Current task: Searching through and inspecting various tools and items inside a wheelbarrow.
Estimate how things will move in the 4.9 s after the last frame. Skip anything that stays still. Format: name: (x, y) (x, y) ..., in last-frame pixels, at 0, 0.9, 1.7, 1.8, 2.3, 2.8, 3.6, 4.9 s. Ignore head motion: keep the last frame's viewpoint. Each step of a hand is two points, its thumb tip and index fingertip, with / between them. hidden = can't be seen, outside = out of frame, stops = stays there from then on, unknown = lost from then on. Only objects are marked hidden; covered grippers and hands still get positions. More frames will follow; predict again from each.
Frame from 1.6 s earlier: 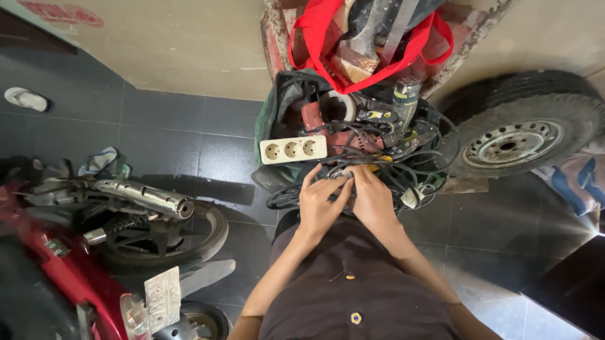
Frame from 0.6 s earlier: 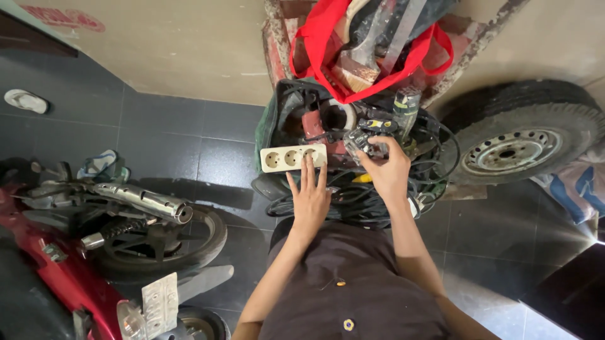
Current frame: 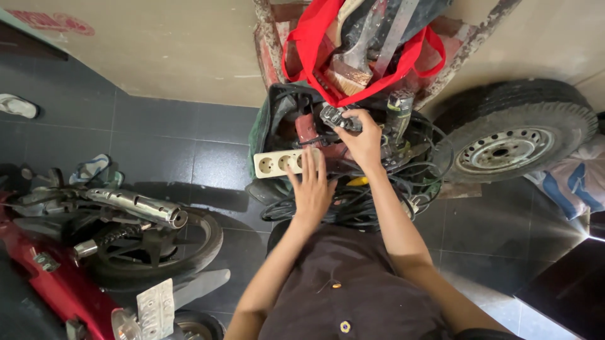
left hand: (334, 182)/(317, 152) (352, 162)/(336, 137) (353, 172)/(332, 140) stops
right hand: (337, 128)/(346, 115) (345, 130)/(351, 116) (332, 128)/(338, 118) (331, 128)/(337, 116) (330, 124)/(333, 110) (330, 124)/(335, 112) (347, 133)/(332, 115) (327, 133)/(333, 119)

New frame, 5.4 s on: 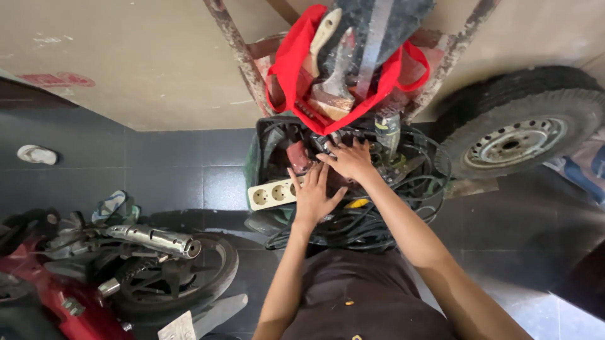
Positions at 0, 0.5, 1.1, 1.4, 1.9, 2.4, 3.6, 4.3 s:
left hand: (346, 189)/(324, 160) (342, 187)/(324, 159) (336, 229)/(326, 207) (321, 224)/(312, 200) (313, 227)/(303, 207) (315, 232)/(309, 212) (314, 230)/(309, 212) (305, 229)/(301, 213)
right hand: (320, 158)/(328, 141) (321, 157)/(326, 142) (358, 202)/(357, 187) (383, 188)/(382, 172) (376, 181)/(374, 166) (349, 216)/(339, 204) (325, 123)/(322, 109) (327, 81)/(345, 37)

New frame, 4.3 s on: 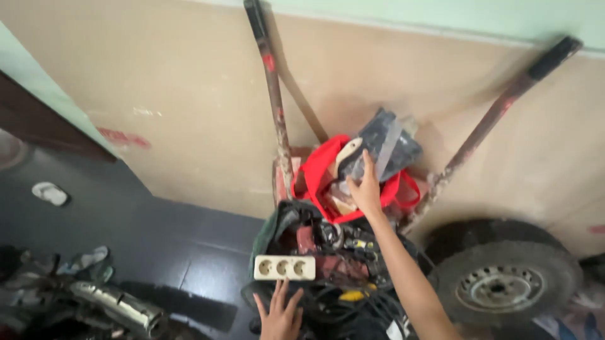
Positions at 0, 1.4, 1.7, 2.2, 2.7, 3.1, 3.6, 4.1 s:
wide paintbrush with yellow bristles: (348, 185) (343, 186) (341, 199) (356, 206) (367, 216) (355, 239) (318, 247) (332, 260)
left hand: (300, 309)/(299, 289) (305, 313)/(305, 292) (309, 314)/(309, 293) (319, 315)/(323, 294) (332, 305)/(334, 282) (335, 263)/(340, 258) (301, 262)/(302, 259) (316, 272)/(315, 263)
right hand: (348, 176)/(366, 149) (349, 177)/(353, 173) (344, 198)/(350, 185) (377, 206)/(380, 196) (426, 236)/(419, 222) (423, 259)/(411, 239) (440, 259)/(442, 226) (395, 248)/(394, 227)

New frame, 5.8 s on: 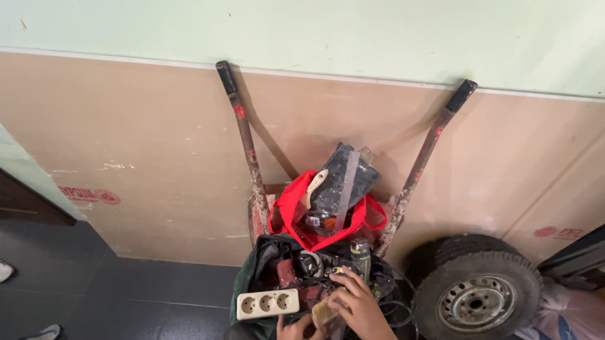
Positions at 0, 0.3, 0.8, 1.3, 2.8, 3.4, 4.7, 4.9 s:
wide paintbrush with yellow bristles: (329, 314) (327, 312) (314, 295) (316, 291) (318, 280) (342, 258) (339, 265) (339, 264)
left hand: (322, 329)/(318, 309) (323, 329)/(312, 298) (301, 309)/(294, 293) (310, 310)/(296, 290) (330, 286)/(276, 255) (330, 294)/(318, 269) (338, 297)/(339, 287) (337, 298)/(338, 286)
right hand: (332, 304)/(334, 298) (331, 301)/(334, 292) (333, 331)/(339, 293) (336, 327)/(340, 306) (332, 322)/(337, 295) (343, 315)/(336, 311) (338, 331)/(337, 312) (338, 333)/(335, 315)

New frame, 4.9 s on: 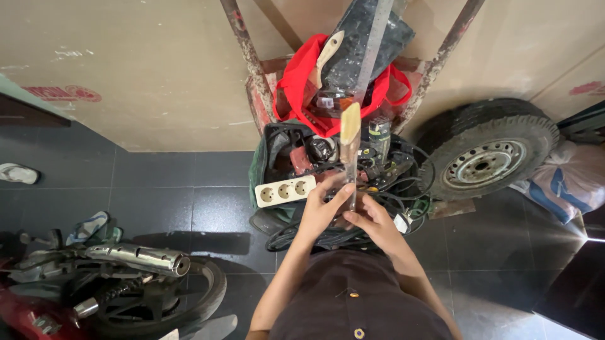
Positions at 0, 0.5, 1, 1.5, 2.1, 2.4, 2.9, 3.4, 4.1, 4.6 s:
wide paintbrush with yellow bristles: (350, 148) (339, 154) (345, 154) (350, 160) (343, 172) (347, 168) (354, 166) (339, 167) (356, 155) (343, 160)
left hand: (348, 186)/(348, 172) (351, 191)/(349, 185) (333, 188)/(322, 168) (340, 182)/(322, 155) (309, 164)/(308, 138) (313, 165)/(315, 139) (318, 169)/(318, 139) (313, 169)/(308, 129) (329, 174)/(335, 139) (324, 165)/(327, 129)
right hand: (348, 214)/(344, 197) (342, 214)/(341, 197) (349, 210)/(338, 205) (356, 216)/(344, 208) (360, 224)/(344, 221) (365, 221)/(347, 219) (371, 218)/(353, 213) (359, 215)/(348, 207) (366, 209)/(355, 203) (361, 214)/(347, 209)

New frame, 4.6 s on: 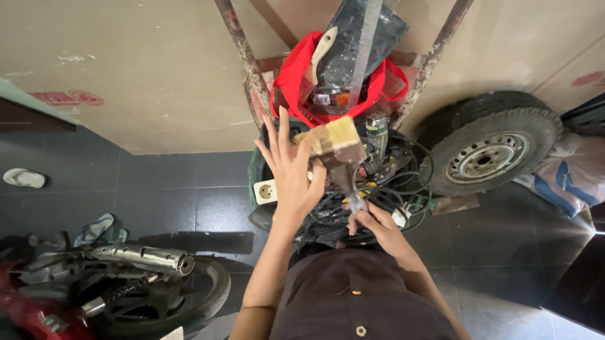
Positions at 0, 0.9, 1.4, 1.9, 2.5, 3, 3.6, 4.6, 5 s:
wide paintbrush with yellow bristles: (339, 160) (344, 154) (350, 155) (346, 157) (348, 155) (348, 150) (342, 155) (345, 149) (350, 151)
left hand: (318, 164)/(320, 129) (337, 146)/(331, 116) (346, 155)/(334, 123) (348, 150)/(335, 118) (353, 158)/(337, 123) (356, 160)/(339, 123) (338, 151)/(317, 121) (331, 151)/(319, 123) (347, 157)/(323, 123)
right hand: (358, 213)/(345, 208) (359, 210)/(351, 209) (364, 208)/(353, 205) (359, 207)/(351, 204) (361, 205)/(351, 201) (360, 203)/(350, 198) (360, 205)/(350, 199) (363, 203)/(355, 203) (365, 204)/(357, 201)

